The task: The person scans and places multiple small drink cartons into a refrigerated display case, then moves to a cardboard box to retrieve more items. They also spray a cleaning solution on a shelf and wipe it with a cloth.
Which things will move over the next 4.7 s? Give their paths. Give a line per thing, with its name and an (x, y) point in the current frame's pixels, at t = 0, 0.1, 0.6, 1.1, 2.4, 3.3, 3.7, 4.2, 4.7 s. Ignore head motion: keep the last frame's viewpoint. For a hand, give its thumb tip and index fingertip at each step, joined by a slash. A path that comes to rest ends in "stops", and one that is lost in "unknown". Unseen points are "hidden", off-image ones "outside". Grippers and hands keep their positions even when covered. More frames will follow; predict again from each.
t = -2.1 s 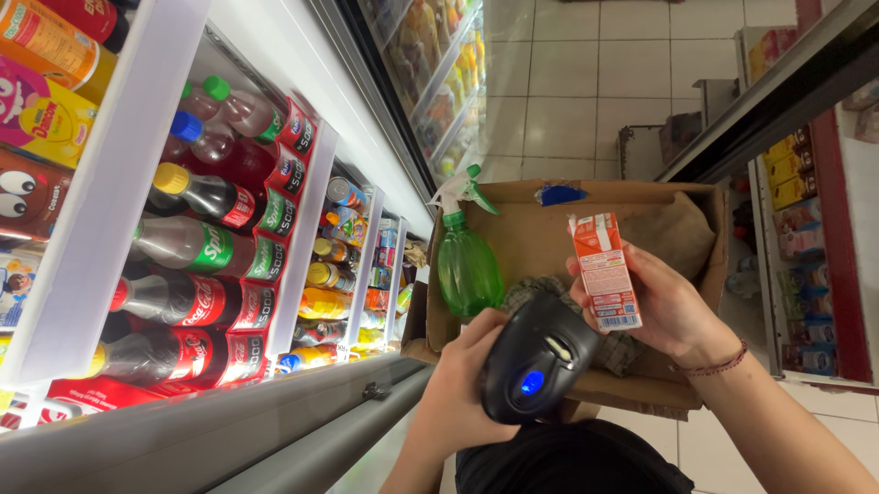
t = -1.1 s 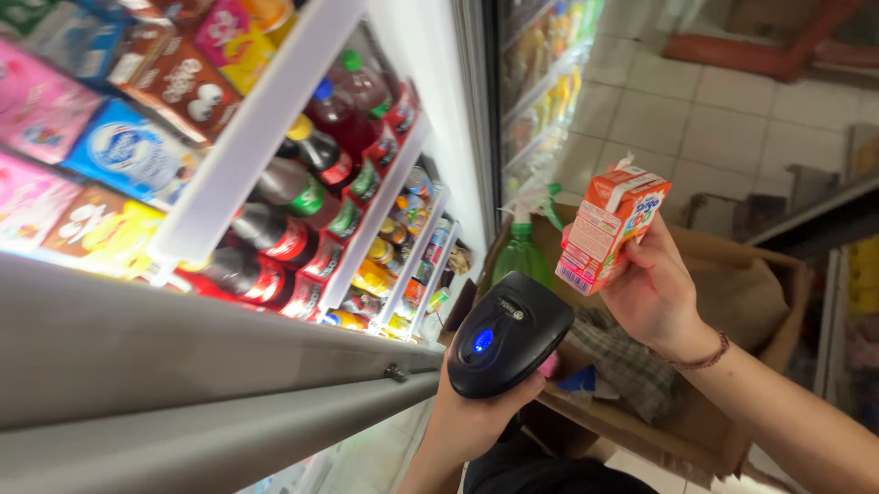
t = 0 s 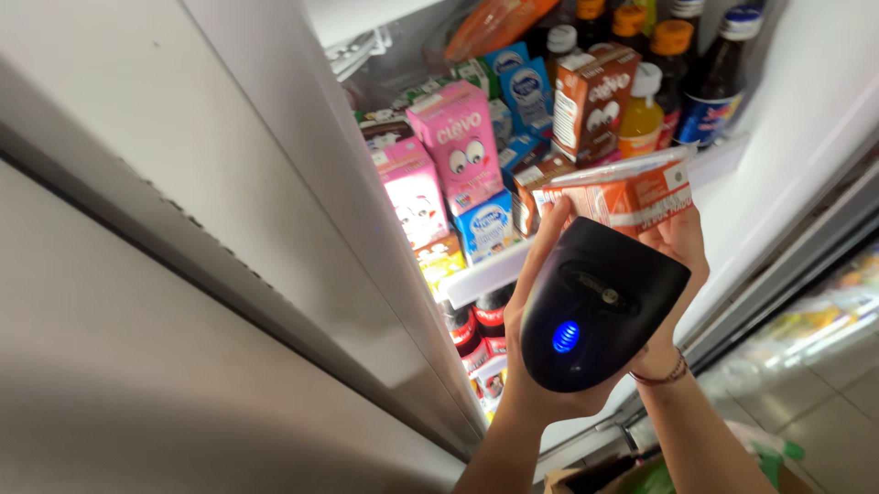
black barcode scanner: (597, 305) (587, 295) (509, 312) (500, 313) (627, 395) (576, 391) (553, 400) (546, 395) (563, 427)
orange Tango drink carton: (611, 196) (602, 174) (564, 160) (553, 159) hidden hidden hidden hidden hidden
pink Clevo drink carton: outside outside outside outside outside (639, 406) (633, 351) (600, 327) (665, 323)
left hand: (639, 342)/(588, 251) (630, 337)/(557, 225) (566, 321)/(552, 294) (554, 321)/(543, 304) (647, 440)/(645, 405) (591, 436)/(597, 398) (570, 446)/(577, 372) (561, 430)/(561, 357) (557, 461)/(561, 418)
right hand: (586, 261)/(633, 182) (594, 229)/(629, 159) (540, 207)/(601, 145) (523, 215)/(590, 145) (684, 465)/(675, 449) outside/(606, 397) (684, 357)/(633, 360) (613, 389)/(622, 350) (693, 360)/(694, 329)

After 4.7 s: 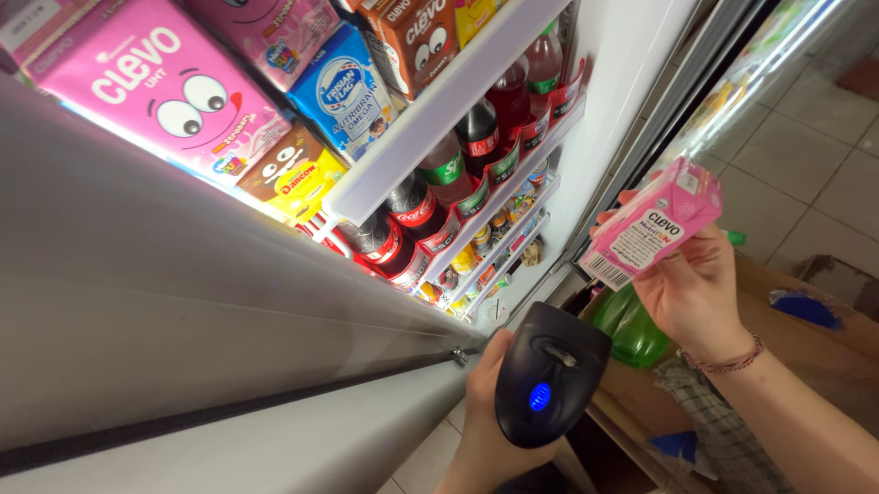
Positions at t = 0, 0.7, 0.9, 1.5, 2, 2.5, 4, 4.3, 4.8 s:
black barcode scanner: (551, 375) (584, 332) (603, 275) (575, 85) (560, 85) (570, 122) (706, 287) (740, 338) (765, 311)
pink Clevo drink carton: (651, 224) (644, 198) (661, 137) outside outside outside hidden hidden hidden
green spray bottle: (637, 318) (637, 318) (637, 318) (637, 318) (637, 318) (637, 318) (637, 318) (771, 324) outside
gray checkered cloth: (714, 419) hidden hidden hidden hidden hidden outside outside outside
left hand: (559, 414)/(546, 368) (623, 361)/(607, 324) (653, 299)/(622, 242) (652, 83)/(575, 42) (610, 81)/(563, 26) (626, 111)/(576, 65) (724, 303)/(712, 287) (750, 365)/(726, 332) (769, 345)/(791, 309)
right hand: (656, 230)/(648, 192) (669, 204)/(645, 176) (665, 167)/(672, 107) outside outside (539, 21)/outside (798, 393)/(856, 346) (792, 409)/(862, 383) outside

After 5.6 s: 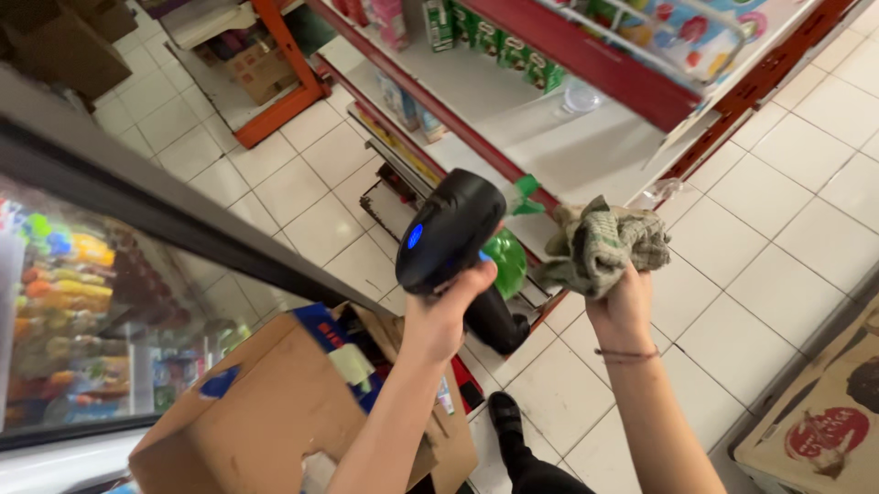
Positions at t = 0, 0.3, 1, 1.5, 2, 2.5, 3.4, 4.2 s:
black barcode scanner: (456, 250) (476, 211) (481, 176) (490, 191) (497, 194) (536, 207) (508, 130) (531, 122)
green spray bottle: (505, 250) (571, 177) (544, 143) (554, 168) (603, 146) (627, 158) stops
gray checkered cloth: (604, 247) (627, 202) (593, 176) stops
left hand: (489, 269)/(482, 223) (482, 191)/(482, 174) (491, 157)/(487, 146) (494, 163)/(507, 155) (507, 180)/(495, 163) (554, 198)/(538, 194) (513, 165)/(496, 131) (506, 153)/(519, 124)
right hand: (611, 244)/(611, 223) (625, 212)/(666, 212) (563, 220)/(594, 187) (517, 263)/(564, 216) (630, 161)/(663, 164) (617, 207)/(654, 194) (603, 212)/(654, 182) (606, 218)/(642, 185)

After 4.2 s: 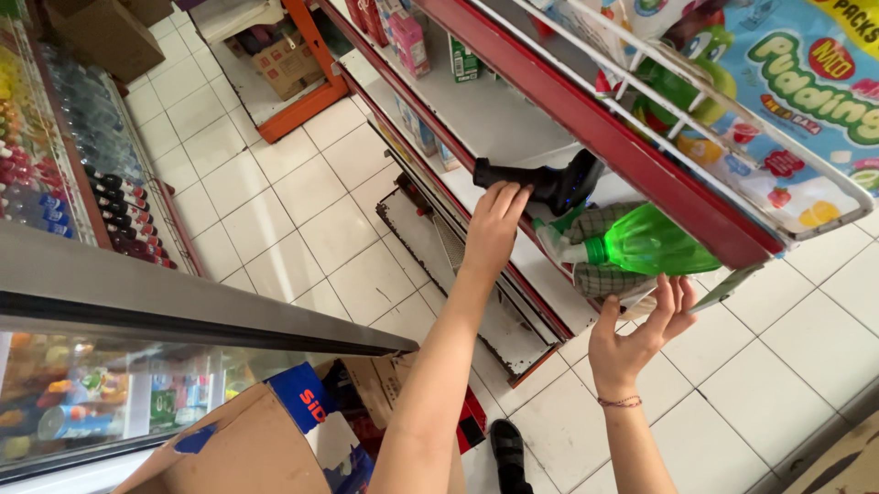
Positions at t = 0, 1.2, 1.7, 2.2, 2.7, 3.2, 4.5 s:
black barcode scanner: (543, 180) (552, 147) stops
shallow cardboard tray: (247, 446) (247, 446) (285, 466) (345, 465) (485, 486) (475, 319) (519, 203)
left hand: (512, 211)/(529, 183) (482, 418)/(465, 386) outside outside outside (484, 441)/(411, 415) (556, 251)/(519, 226)
right hand: (615, 300)/(659, 274) (475, 357)/(485, 330) (357, 451)/(349, 394) outside/(456, 438) outside (615, 432)/(601, 409) (630, 360)/(614, 353)

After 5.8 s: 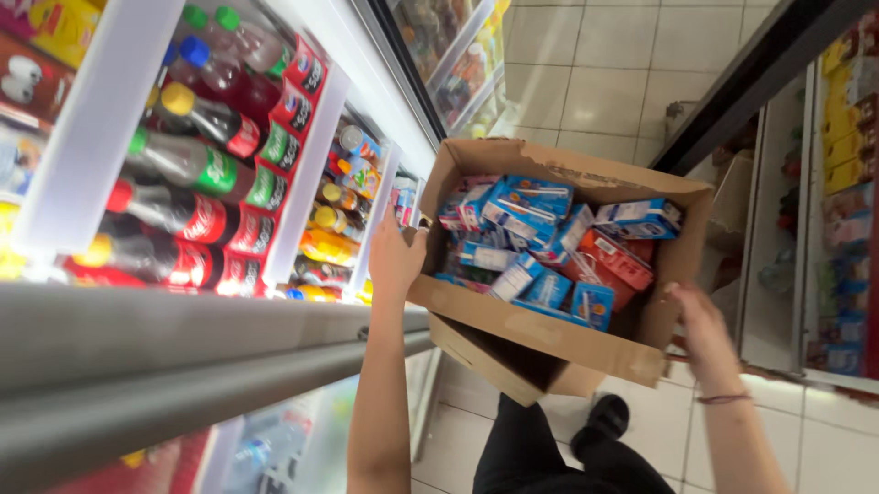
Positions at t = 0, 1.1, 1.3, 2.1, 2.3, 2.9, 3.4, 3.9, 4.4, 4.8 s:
cardboard box of drink cartons: (556, 254) (550, 275) (550, 284) (536, 280) (534, 283) (589, 340) (539, 365) (512, 357) (518, 444) outside
brown cardboard box with open flaps: (511, 364) (511, 364) (511, 364) (511, 364) (562, 393) hidden hidden (604, 456) outside hidden
left hand: (421, 231)/(395, 211) (431, 238)/(424, 248) (425, 261)/(417, 275) (412, 270)/(402, 283) (409, 287)/(397, 304) (468, 208)/(468, 185) (519, 273)/(529, 259) (507, 279)/(516, 279) (532, 346)/(538, 351) (570, 424)/(574, 422)
right hand: (678, 291)/(672, 286) (677, 288)/(678, 291) (705, 294)/(691, 284) (548, 394)/(542, 409) (541, 393)/(532, 390) (613, 404)/(622, 383) (569, 432)/(576, 429) (561, 447)/(607, 450) outside outside

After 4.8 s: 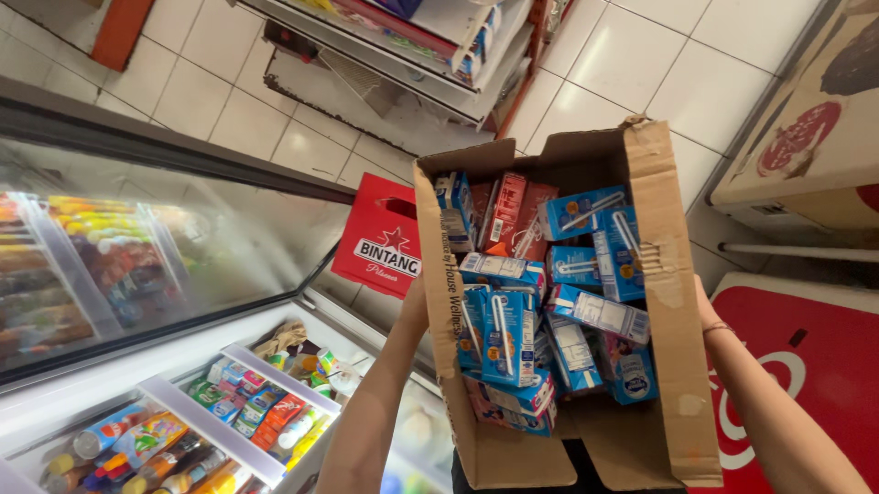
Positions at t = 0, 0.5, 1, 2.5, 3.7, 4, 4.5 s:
cardboard box of drink cartons: (560, 309) (596, 283) (583, 244) (490, 147) stops
red Bintang crate: (382, 239) (382, 239) (382, 239) (393, 228) (444, 267) (462, 292) (468, 280)
glass fridge door: (144, 254) (144, 254) (144, 254) (144, 254) (250, 255) (240, 264) (231, 271)
left hand: (456, 282)/(457, 275) (495, 262)/(494, 251) (500, 221)/(502, 218) (422, 293)/(399, 295) (313, 240)/(281, 253) (305, 240)/(277, 255) (298, 248)/(266, 263)
right hand: (653, 275)/(648, 268) (688, 256)/(680, 256) (662, 221)/(657, 220) (435, 207)/(432, 185) (468, 226)/(457, 203) (485, 246)/(473, 225) (504, 254)/(496, 222)

